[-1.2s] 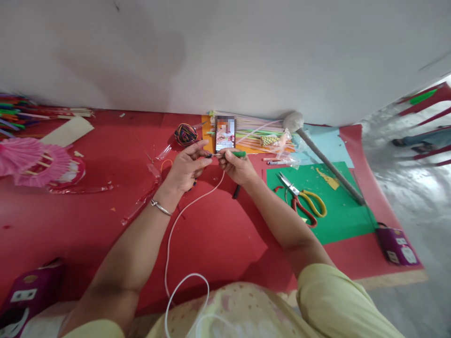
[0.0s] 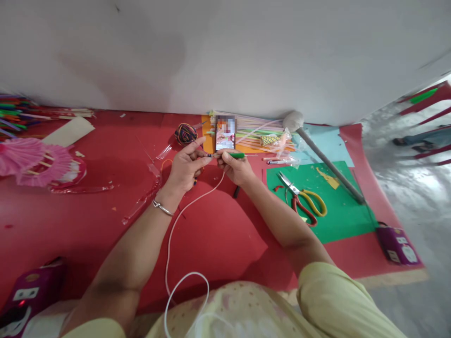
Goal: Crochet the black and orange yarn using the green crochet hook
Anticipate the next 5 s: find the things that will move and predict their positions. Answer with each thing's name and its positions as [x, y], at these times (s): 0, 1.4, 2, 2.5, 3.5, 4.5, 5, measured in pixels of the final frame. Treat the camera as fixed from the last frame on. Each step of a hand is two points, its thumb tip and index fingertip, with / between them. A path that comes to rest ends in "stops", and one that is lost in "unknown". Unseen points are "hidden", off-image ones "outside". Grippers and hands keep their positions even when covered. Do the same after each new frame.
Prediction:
black and orange crocheted strip: [203, 163] [203, 170] [198, 176] [199, 177] [194, 178] [200, 170] [200, 161]
left hand: [212, 160]/[206, 138] [211, 160]/[206, 136] [210, 166]/[213, 149] [210, 173]/[218, 158] [212, 158]/[207, 142] [207, 158]/[214, 144] [210, 159]/[209, 142]

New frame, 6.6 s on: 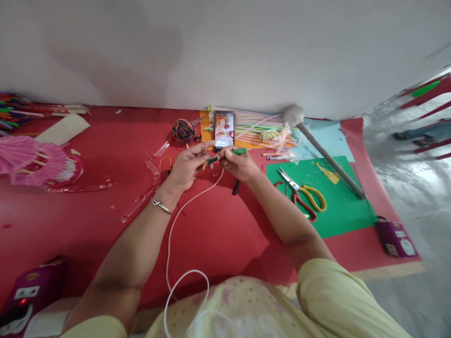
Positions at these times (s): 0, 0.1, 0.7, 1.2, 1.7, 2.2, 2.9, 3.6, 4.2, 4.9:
black and orange crocheted strip: [204, 166] [203, 166] [203, 158] [206, 157] [204, 157] [208, 166] [210, 164] [202, 156] [201, 155] [197, 155]
left hand: [213, 157]/[216, 143] [211, 156]/[215, 144] [214, 157]/[213, 142] [209, 153]/[211, 141] [214, 157]/[212, 143] [212, 161]/[215, 148] [214, 159]/[213, 148] [216, 157]/[211, 147] [214, 155]/[208, 142] [210, 154]/[205, 139]
right hand: [226, 152]/[222, 155] [225, 153]/[221, 156] [226, 150]/[221, 153] [226, 150]/[223, 151] [224, 150]/[221, 151] [224, 149]/[217, 150] [219, 154]/[219, 151] [217, 153]/[220, 152] [219, 152]/[218, 152] [216, 148]/[218, 148]

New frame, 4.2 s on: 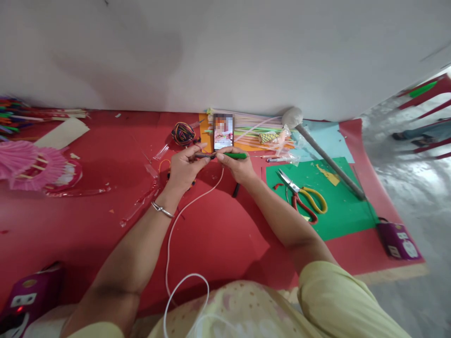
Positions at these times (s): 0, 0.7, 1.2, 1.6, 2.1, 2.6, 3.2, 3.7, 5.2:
green crochet hook: [235, 155] [230, 151] [230, 147] [235, 158] [233, 159] [234, 156] [234, 156] [225, 144] [230, 157]
black and orange crocheted strip: [200, 158] [196, 158] [196, 158] [196, 160] [195, 160] [191, 185] [190, 185] [193, 179] [192, 183]
left hand: [213, 158]/[207, 145] [209, 157]/[205, 141] [210, 156]/[206, 145] [212, 157]/[208, 144] [210, 156]/[205, 142] [211, 158]/[207, 144] [210, 158]/[208, 145] [202, 152]/[198, 138] [210, 157]/[203, 140]
right hand: [218, 155]/[217, 154] [215, 150]/[217, 151] [215, 149]/[219, 148] [218, 153]/[220, 161] [216, 155]/[215, 159] [217, 154]/[215, 159] [215, 155]/[213, 157] [229, 146]/[222, 126] [211, 156]/[210, 153]

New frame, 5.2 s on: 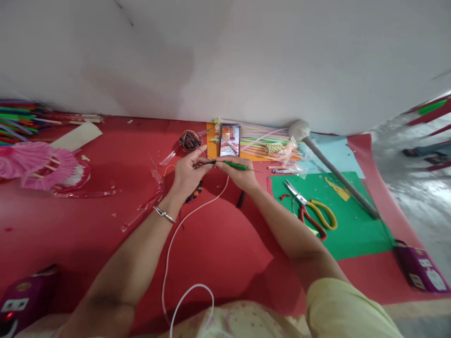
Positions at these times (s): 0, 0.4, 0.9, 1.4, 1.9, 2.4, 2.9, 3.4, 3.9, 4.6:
green crochet hook: [236, 166] [237, 167] [237, 164] [241, 156] [243, 154] [243, 155] [238, 164] [229, 188] [235, 173] [239, 163]
black and orange crocheted strip: [197, 191] [197, 190] [204, 177] [195, 192] stops
left hand: [217, 165]/[210, 148] [214, 163]/[209, 148] [215, 163]/[213, 148] [219, 173]/[218, 163] [219, 170]/[217, 164] [218, 169]/[215, 163] [213, 166]/[213, 162] [213, 163]/[208, 152] [209, 171]/[210, 161] [210, 171]/[211, 162]
right hand: [217, 165]/[217, 161] [219, 162]/[217, 161] [223, 158]/[220, 155] [226, 158]/[228, 161] [228, 156]/[228, 162] [227, 156]/[224, 162] [221, 163]/[219, 166] [216, 174]/[209, 169] [216, 176]/[211, 171] [224, 165]/[218, 168]

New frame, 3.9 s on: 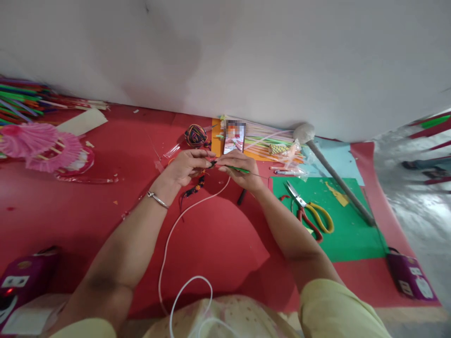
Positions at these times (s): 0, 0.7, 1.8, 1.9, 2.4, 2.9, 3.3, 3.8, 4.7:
green crochet hook: [239, 170] [244, 160] [239, 168] [239, 169] [240, 167] [241, 162] stops
black and orange crocheted strip: [198, 186] [197, 186] [206, 176] [206, 176] [208, 173] [201, 182] stops
left hand: [213, 166]/[214, 157] [214, 166]/[216, 157] [222, 160]/[218, 148] [222, 160]/[217, 148] [223, 162]/[221, 153] [219, 164]/[221, 154] [221, 159]/[218, 153] [220, 155]/[218, 153] [217, 166]/[221, 155]
right hand: [220, 171]/[216, 166] [229, 161]/[222, 164] [223, 162]/[219, 157] [222, 163]/[218, 157] [225, 161]/[220, 155] [227, 161]/[222, 159] [227, 161]/[221, 158] [226, 160]/[219, 158] [227, 165]/[221, 161]

